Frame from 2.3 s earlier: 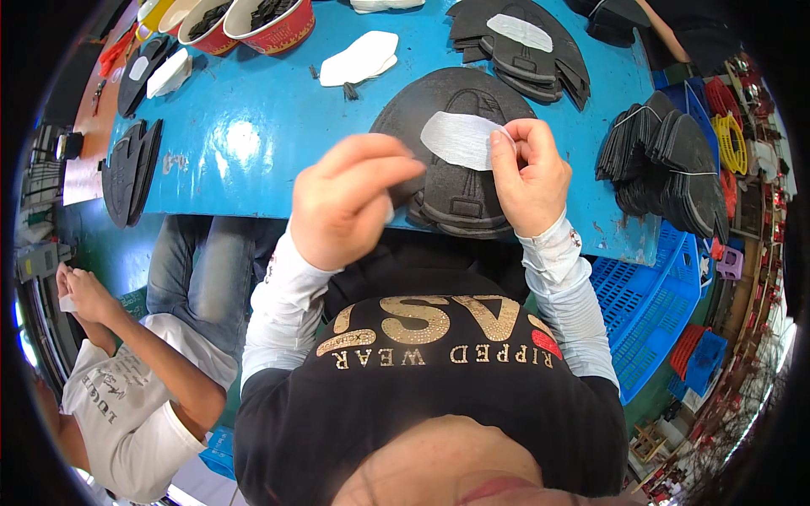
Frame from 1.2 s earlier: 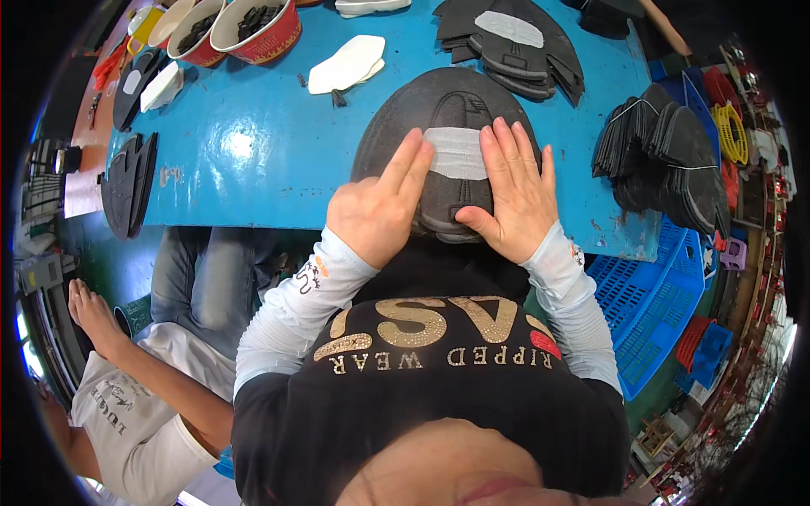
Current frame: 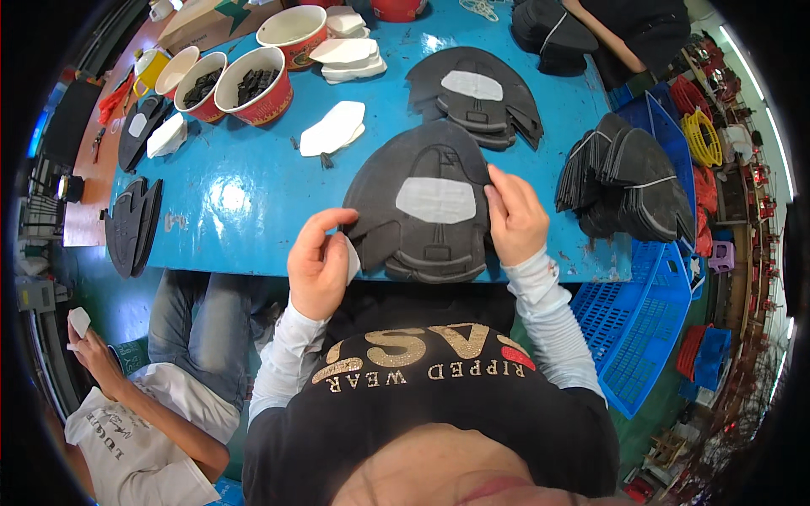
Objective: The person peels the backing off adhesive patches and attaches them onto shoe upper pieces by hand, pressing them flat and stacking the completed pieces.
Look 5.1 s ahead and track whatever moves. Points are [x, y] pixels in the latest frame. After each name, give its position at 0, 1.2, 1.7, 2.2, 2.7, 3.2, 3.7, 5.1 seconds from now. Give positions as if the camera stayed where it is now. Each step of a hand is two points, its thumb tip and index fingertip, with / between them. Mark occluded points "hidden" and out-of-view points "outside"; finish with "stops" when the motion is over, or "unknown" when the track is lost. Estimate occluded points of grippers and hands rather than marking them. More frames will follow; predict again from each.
black shoe upper piece: [427, 197] [476, 93] stops
white adhesive patch: [437, 200] [477, 87] stops
white adhesive patch: [351, 258] [424, 213] [426, 222] [431, 212] [437, 210] [435, 209] [423, 213] [430, 231]
left hand: [335, 239]/[345, 215] [398, 213]/[398, 191] [429, 242]/[427, 214] [419, 232]/[428, 216] [423, 224]/[433, 214] [418, 220]/[427, 212] [411, 225]/[417, 215] [415, 222]/[419, 217]
right hand: [490, 192]/[495, 174] [460, 213]/[472, 194] [438, 219]/[449, 204] [438, 219]/[452, 207] [442, 219]/[459, 208] [436, 221]/[454, 201] [428, 223]/[446, 214] [439, 229]/[460, 214]

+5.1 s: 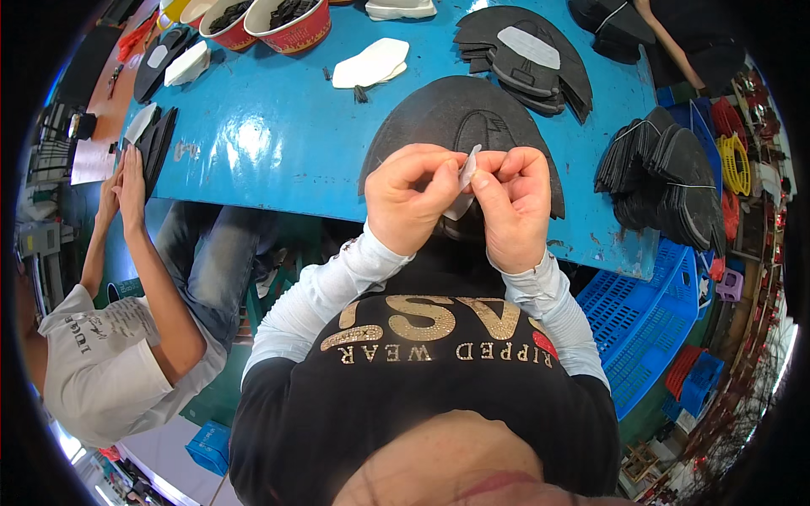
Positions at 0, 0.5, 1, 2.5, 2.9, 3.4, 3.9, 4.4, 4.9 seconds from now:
white adhesive patch: [464, 180] [462, 184] [458, 184] [460, 175] [456, 174] [447, 160] [470, 190] [496, 196] [514, 207]
left hand: [450, 167]/[454, 162] [455, 176]/[455, 173] [454, 183]/[448, 179] [451, 191]/[450, 186] [452, 192]/[448, 185] [420, 170]/[420, 170] [446, 158]/[457, 155] [474, 171]/[476, 177] [494, 204]/[491, 198]
right hand: [475, 178]/[501, 166] [475, 179]/[498, 164] [470, 174]/[488, 157] [470, 186]/[486, 164] [470, 182]/[484, 165] [452, 175]/[479, 164] [497, 181]/[512, 174] [514, 197]/[526, 187] [522, 206]/[523, 201]

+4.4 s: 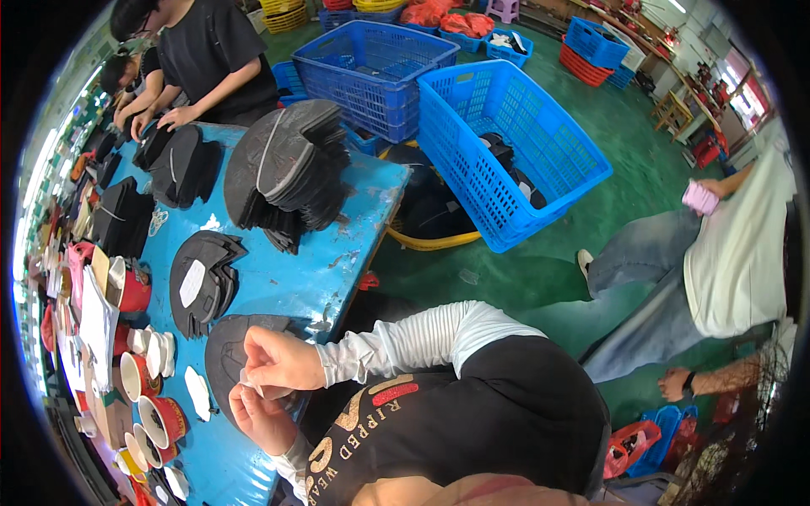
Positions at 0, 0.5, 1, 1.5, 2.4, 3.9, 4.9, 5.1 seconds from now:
black shoe upper piece: [240, 358] [240, 358] [240, 358] [240, 358] [240, 358] [240, 358] [210, 273] [209, 268]
white adhesive patch: [257, 383] [254, 385] [236, 366] [214, 403] [251, 375] [249, 375] [205, 269] [204, 266]
clear backing film: hidden hidden [223, 425] [268, 434] hidden hidden hidden hidden
left hand: [241, 394]/[248, 390] [257, 391]/[256, 389] [213, 455]/[212, 455] [224, 425]/[231, 385] [252, 391]/[254, 401] [270, 401]/[234, 390] [260, 464]/[257, 460] [221, 423]/[192, 419]
right hand: [250, 380]/[251, 362] [253, 379]/[253, 374] [231, 326]/[230, 327] [231, 403]/[230, 392] [252, 356]/[257, 345] [260, 357]/[243, 324] [202, 237]/[203, 222] [198, 230]/[204, 206]

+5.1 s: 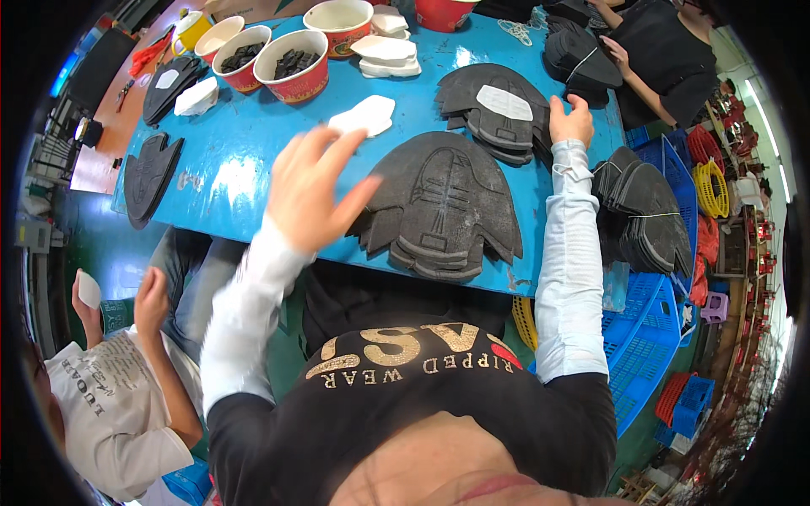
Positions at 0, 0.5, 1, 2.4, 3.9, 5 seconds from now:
left hand: [370, 178]/[363, 133] [459, 131]/[450, 86] [457, 125]/[448, 87] [212, 19]/[211, 20] [302, 131]/[308, 122] [370, 122]/[361, 112]
right hand: [546, 97]/[565, 100] [534, 105]/[550, 116] [530, 118]/[555, 110] [532, 167]/[530, 164] [525, 161]/[522, 161] [525, 161]/[523, 162]

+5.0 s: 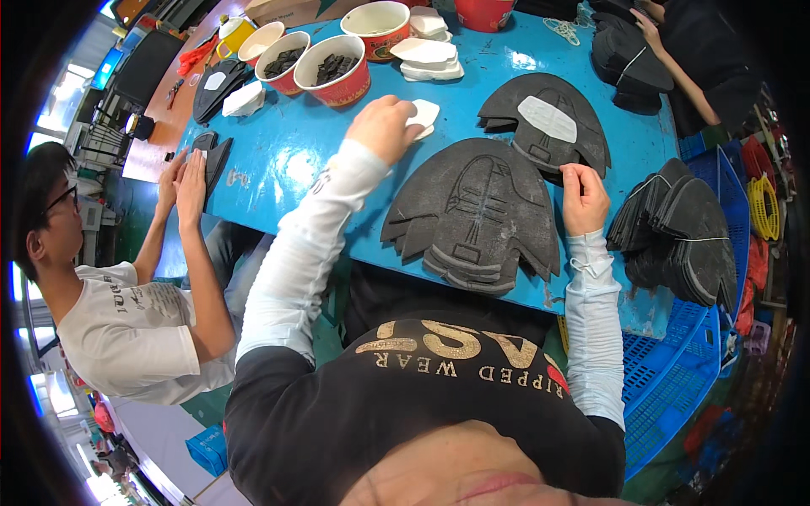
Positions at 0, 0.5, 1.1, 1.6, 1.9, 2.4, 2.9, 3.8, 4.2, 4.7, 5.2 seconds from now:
white adhesive patch: hidden hidden [483, 226] [485, 223] [486, 223] [489, 229] [484, 231] [506, 256] [505, 243] [551, 219] [478, 219]
small bunch of white patches: hidden hidden [480, 228] [482, 226] [482, 228] [482, 239] [464, 201] [465, 270] [478, 269] [461, 302] [456, 285]
left hand: [411, 125]/[402, 115] [396, 92]/[390, 82] [460, 219]/[463, 209] [485, 250]/[490, 213] [484, 248]/[490, 217] [476, 223]/[485, 215] [457, 200]/[467, 199] [484, 224]/[475, 219] [495, 229]/[482, 220] [479, 257]/[492, 244] [474, 234]/[487, 221]
right hand: [570, 169]/[568, 170] [570, 170]/[570, 169] [524, 227]/[529, 211] [496, 230]/[508, 211] [495, 223]/[508, 209] [494, 232]/[507, 215] [513, 237]/[529, 219] [512, 285]/[539, 272] [517, 271]/[532, 245] [569, 234]/[579, 227] [503, 247]/[511, 233]

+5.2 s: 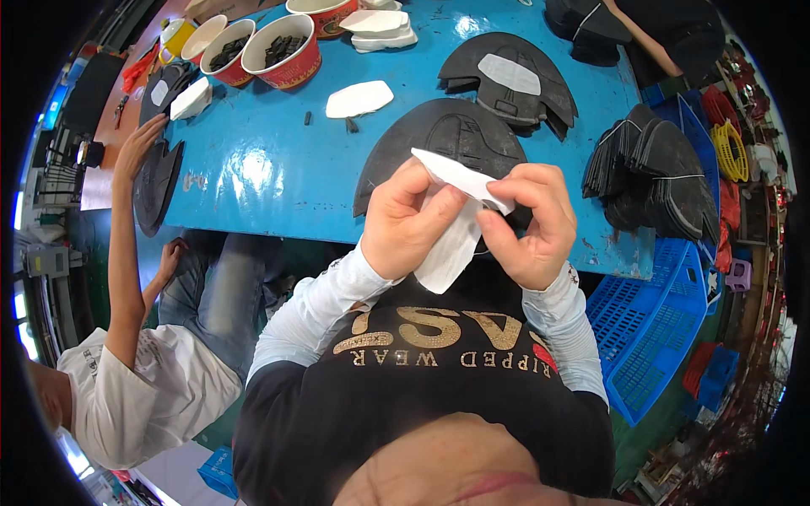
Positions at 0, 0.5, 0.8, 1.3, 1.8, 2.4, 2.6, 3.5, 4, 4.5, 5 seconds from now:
white adhesive patch: [462, 178] [488, 178] [519, 148] [456, 227] [448, 184] [463, 171] [466, 201] [489, 224] [489, 212] [494, 187] [454, 230]
small bunch of white patches: [448, 250] [423, 238] [388, 216] [403, 261] hidden hidden hidden [416, 262] [423, 254] [408, 289] [394, 288]
left hand: [460, 194]/[470, 179] [424, 189]/[431, 156] [374, 192]/[395, 181] [440, 213]/[453, 188] [447, 211]/[461, 193] [449, 210]/[462, 197] [450, 208]/[456, 194] [456, 198]/[460, 202] [457, 208]/[455, 205] [447, 232]/[457, 227] [417, 227]/[440, 226]
right hand: [492, 204]/[500, 188] [520, 166]/[519, 158] [556, 162]/[554, 154] [478, 212]/[482, 196] [482, 211]/[485, 200] [483, 204]/[488, 196] [478, 212]/[482, 199] [485, 216]/[484, 206] [485, 210]/[481, 201] [483, 198]/[484, 182] [488, 202]/[486, 184]

